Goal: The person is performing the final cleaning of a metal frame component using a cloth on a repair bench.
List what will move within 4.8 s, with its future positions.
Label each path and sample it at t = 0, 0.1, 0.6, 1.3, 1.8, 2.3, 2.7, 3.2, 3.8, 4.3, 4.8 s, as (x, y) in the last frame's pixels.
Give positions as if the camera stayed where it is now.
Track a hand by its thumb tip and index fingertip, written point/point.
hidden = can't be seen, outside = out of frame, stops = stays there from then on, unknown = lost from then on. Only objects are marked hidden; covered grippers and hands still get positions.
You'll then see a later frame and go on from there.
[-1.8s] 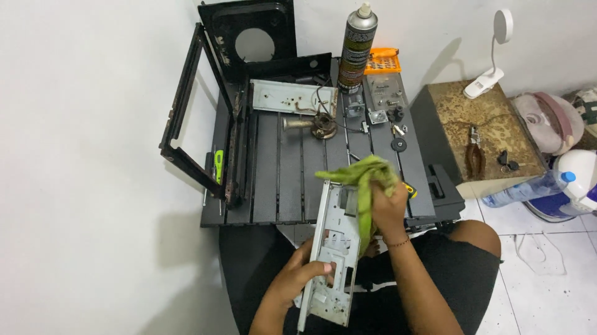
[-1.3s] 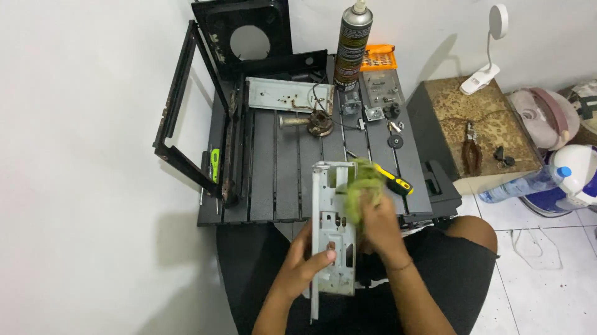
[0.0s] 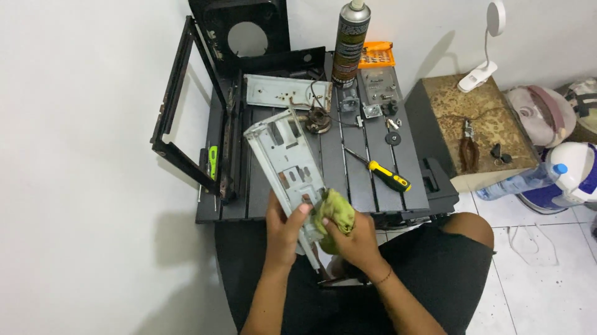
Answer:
left hand: (307, 204)/(290, 174) (310, 201)/(298, 177) (315, 197)/(307, 183) (303, 203)/(298, 175) (311, 206)/(301, 176) (319, 212)/(301, 177) (334, 232)/(314, 189) (308, 214)/(302, 179) (338, 226)/(317, 178) (333, 221)/(323, 189) (324, 216)/(314, 186)
right hand: (321, 219)/(328, 212) (327, 209)/(332, 213) (330, 217)/(334, 220) (336, 227)/(333, 236) (345, 220)/(340, 227) (345, 219)/(348, 212) (337, 217)/(375, 193) (359, 218)/(376, 192) (319, 227)/(348, 197) (329, 205)/(347, 204) (330, 217)/(339, 195)

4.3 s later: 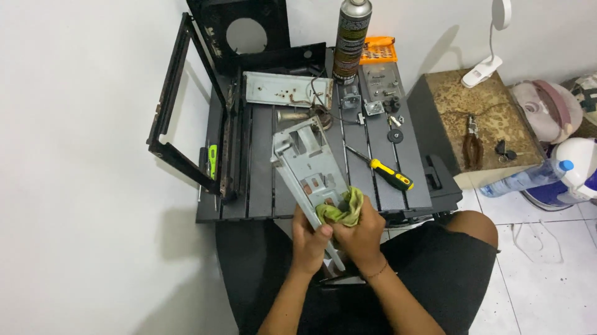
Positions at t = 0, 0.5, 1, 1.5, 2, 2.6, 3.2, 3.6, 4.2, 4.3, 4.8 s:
left hand: (331, 223)/(321, 190) (322, 217)/(312, 186) (315, 207)/(305, 176) (293, 204)/(298, 183) (308, 191)/(303, 171) (297, 190)/(308, 179) (319, 212)/(310, 180) (320, 224)/(314, 188) (325, 226)/(316, 201) (321, 216)/(309, 191) (304, 196)/(310, 192)
right hand: (328, 205)/(346, 204) (329, 218)/(338, 196) (329, 219)/(333, 211) (358, 223)/(350, 222) (322, 274)/(315, 254) (328, 257)/(310, 243) (327, 202)/(317, 193) (326, 206)/(313, 189) (335, 175)/(322, 157) (321, 201)/(313, 168) (323, 222)/(309, 201)

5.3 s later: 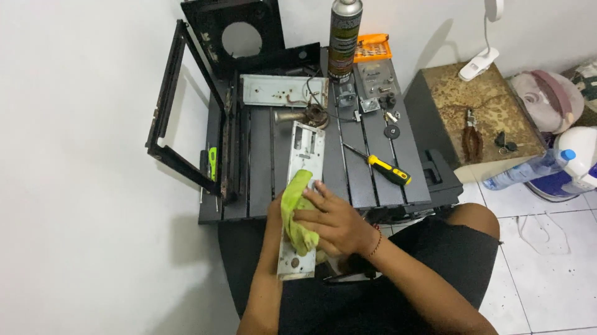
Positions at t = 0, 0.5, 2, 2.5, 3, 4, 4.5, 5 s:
left hand: (308, 199)/(312, 192) (305, 201)/(311, 200) (319, 204)/(320, 192) (349, 229)/(338, 201) (315, 219)/(306, 201) (286, 216)/(276, 206) (297, 221)/(285, 204) (307, 221)/(293, 201)
right hand: (309, 241)/(295, 226) (319, 246)/(298, 229) (308, 257)/(298, 247) (395, 197)/(383, 172) (334, 260)/(325, 225) (305, 272)/(300, 228) (299, 244)/(306, 202) (309, 257)/(302, 217)

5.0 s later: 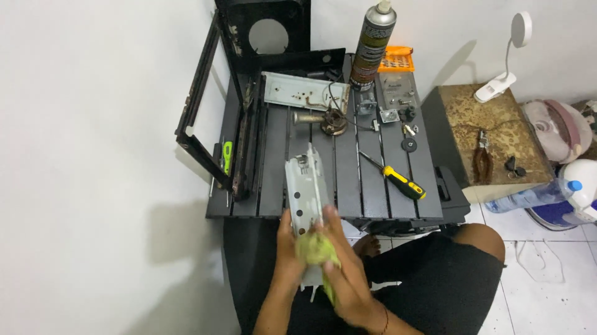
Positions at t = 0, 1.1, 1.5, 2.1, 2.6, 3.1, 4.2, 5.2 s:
left hand: (322, 224)/(307, 203) (319, 222)/(309, 205) (312, 218)/(304, 199) (348, 252)/(335, 227) (356, 253)/(342, 229) (339, 242)/(329, 229) (365, 271)/(354, 245) (343, 244)/(325, 220)
right hand: (328, 263)/(321, 221) (328, 284)/(330, 253) (339, 292)/(332, 251) (366, 233)/(368, 195) (382, 217)/(381, 187) (358, 240)/(351, 224) (391, 224)/(388, 204) (358, 266)/(344, 220)

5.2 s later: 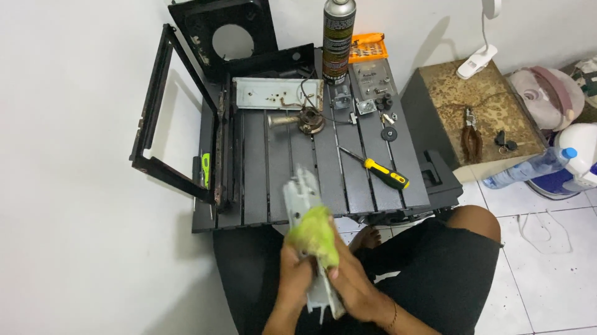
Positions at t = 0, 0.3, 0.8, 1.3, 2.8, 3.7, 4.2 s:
left hand: (329, 246)/(311, 223) (323, 243)/(309, 222) (307, 234)/(292, 215) (318, 248)/(307, 221) (324, 255)/(332, 227) (277, 246)/(297, 194) (266, 243)/(284, 187)
right hand: (335, 272)/(323, 224) (323, 275)/(313, 232) (311, 252)/(318, 216) (337, 231)/(333, 213) (345, 259)/(335, 231) (420, 250)/(420, 230) (327, 301)/(330, 273)

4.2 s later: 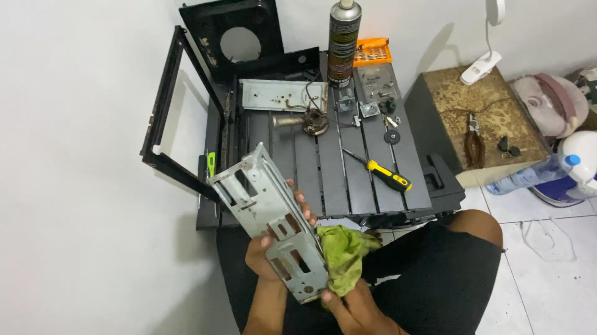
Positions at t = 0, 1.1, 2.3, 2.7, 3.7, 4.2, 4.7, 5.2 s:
left hand: (269, 235)/(288, 182) (241, 220)/(271, 176) (260, 230)/(278, 173) (258, 228)/(279, 174) (263, 236)/(281, 182) (261, 236)/(278, 183) (264, 238)/(278, 181) (257, 229)/(281, 178)
right hand: (328, 297)/(331, 270) (354, 261)/(362, 260) (335, 272)/(366, 288) (344, 275)/(351, 260) (334, 280)/(353, 282) (338, 290)/(333, 256) (333, 275)/(343, 279) (342, 274)/(337, 252)

